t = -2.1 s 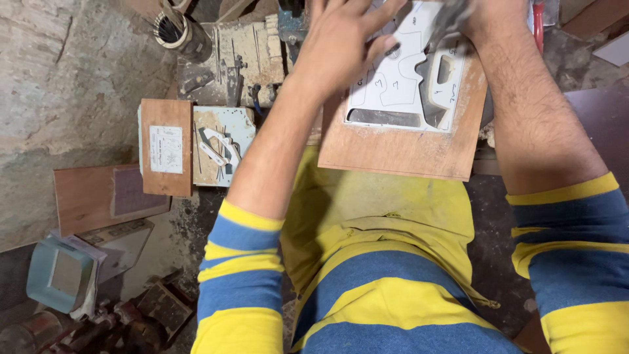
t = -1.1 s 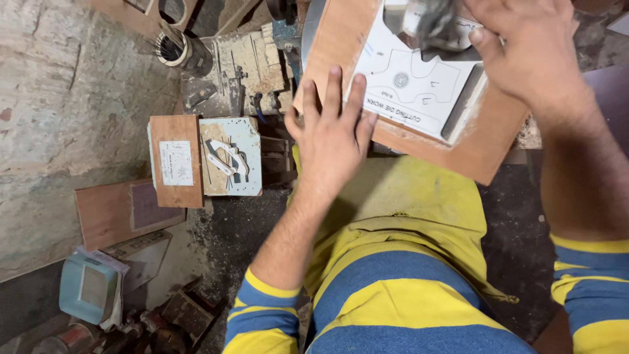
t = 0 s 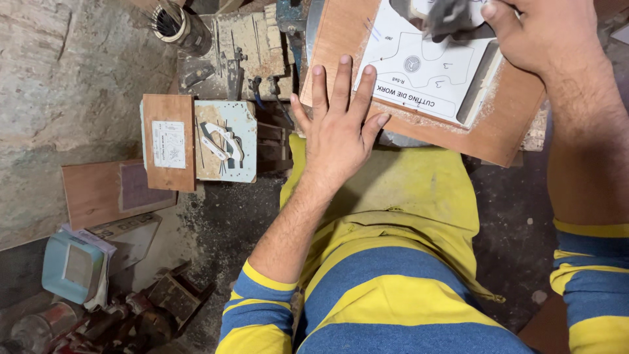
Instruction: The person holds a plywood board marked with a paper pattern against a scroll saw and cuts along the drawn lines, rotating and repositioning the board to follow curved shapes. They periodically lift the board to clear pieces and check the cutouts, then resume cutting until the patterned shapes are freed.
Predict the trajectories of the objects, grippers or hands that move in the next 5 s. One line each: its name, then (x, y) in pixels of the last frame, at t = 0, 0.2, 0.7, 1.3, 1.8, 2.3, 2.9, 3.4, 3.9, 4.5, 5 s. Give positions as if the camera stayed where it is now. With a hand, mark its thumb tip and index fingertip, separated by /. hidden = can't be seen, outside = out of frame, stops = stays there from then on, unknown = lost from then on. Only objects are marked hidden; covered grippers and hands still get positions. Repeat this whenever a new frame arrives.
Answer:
plywood board with white paper cutting pattern: (424, 49) (423, 48) (424, 46) (427, 42) (427, 37) (429, 31) (432, 32) (433, 33) (437, 35) stops
left hand: (384, 115)/(371, 72) (384, 113)/(371, 69) (383, 108)/(371, 62) (379, 100)/(371, 54) (410, 127)/(379, 77) (398, 121)/(377, 59) (386, 84)/(373, 34) (384, 60)/(376, 11) (391, 37)/outside (395, 17)/outside (397, 12)/outside
right hand: (498, 14)/(498, 8) (497, 11)/(491, 4) (499, 10)/outside (508, 18)/(495, 1) (510, 21)/(503, 2) (508, 31)/(509, 1) (495, 55)/(514, 13) (492, 72)/(513, 35) (483, 96)/(511, 62) unknown

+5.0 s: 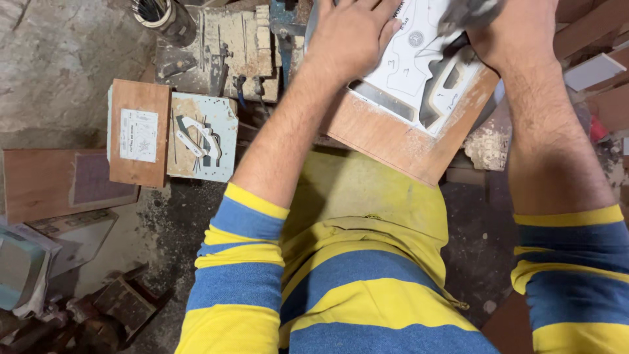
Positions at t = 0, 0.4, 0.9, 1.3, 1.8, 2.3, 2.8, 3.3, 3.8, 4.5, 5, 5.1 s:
plywood board with white paper cutting pattern: (428, 47) (429, 46) (429, 49) (431, 50) (439, 54) (440, 58) (439, 64) (439, 69) (441, 72) (442, 65) (430, 71) (419, 69)
left hand: (393, 23)/outside (389, 106)/(368, 67) (380, 97)/(369, 59) (378, 91)/(373, 51) (374, 77)/(380, 39) (373, 64)/(384, 28) (372, 58)/(384, 32) (373, 57)/(381, 34) (374, 53)/(371, 37) (370, 51)/(379, 29) (358, 73)/(365, 38) (356, 80)/(360, 43)
right hand: (480, 10)/(482, 6) (494, 15)/(490, 3) (489, 23)/(492, 13) (495, 35)/(497, 18) (492, 58)/(511, 22) (491, 84)/(520, 50) (478, 103)/(520, 67) (477, 108)/(520, 76) (477, 110)/(521, 80) (451, 131)/(492, 95) (401, 164)/(443, 124) (407, 160)/(448, 121)

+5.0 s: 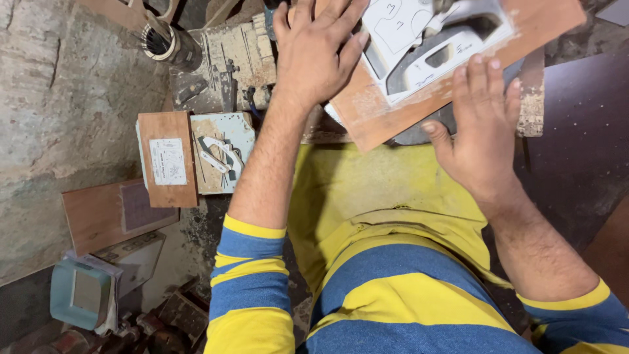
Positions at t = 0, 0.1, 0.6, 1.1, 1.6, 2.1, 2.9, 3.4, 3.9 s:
plywood board with white paper cutting pattern: (435, 16) (423, 16) (399, 39) (422, 38) (445, 102) (460, 182) (394, 253) (432, 264) outside
left hand: (360, 37)/outside (359, 45)/(356, 6) (374, 145)/(352, 100) (396, 96)/(387, 44) (416, 154)/(407, 106) (429, 218)/(421, 176) (376, 286)/(362, 252) (409, 298)/(396, 263) outside/(416, 350)
right hand: (422, 122)/(461, 71) (428, 117)/(466, 66) (450, 69)/(466, 15) (465, 68)/(495, 9) (496, 138)/(531, 79) (514, 216)/(555, 168) (464, 278)/(470, 263) (504, 288)/(514, 274) outside

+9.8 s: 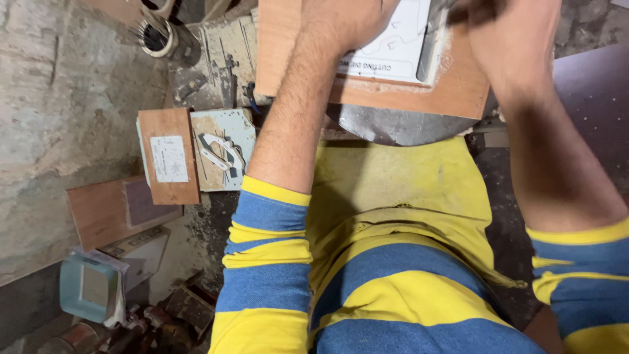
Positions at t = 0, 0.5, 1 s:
right hand: (482, 5)/(470, 1) (446, 82)/(492, 29) (459, 66)/(490, 3)

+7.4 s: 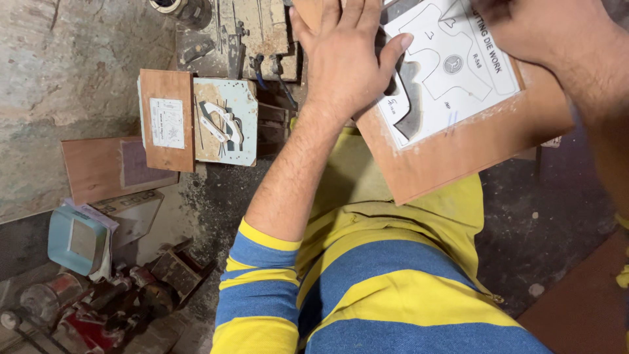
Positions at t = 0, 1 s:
plywood board with white paper cutting pattern: (439, 65) (390, 109)
left hand: (406, 37)/outside (373, 97)/(351, 55)
right hand: (489, 11)/(493, 11) (450, 67)/(456, 64)

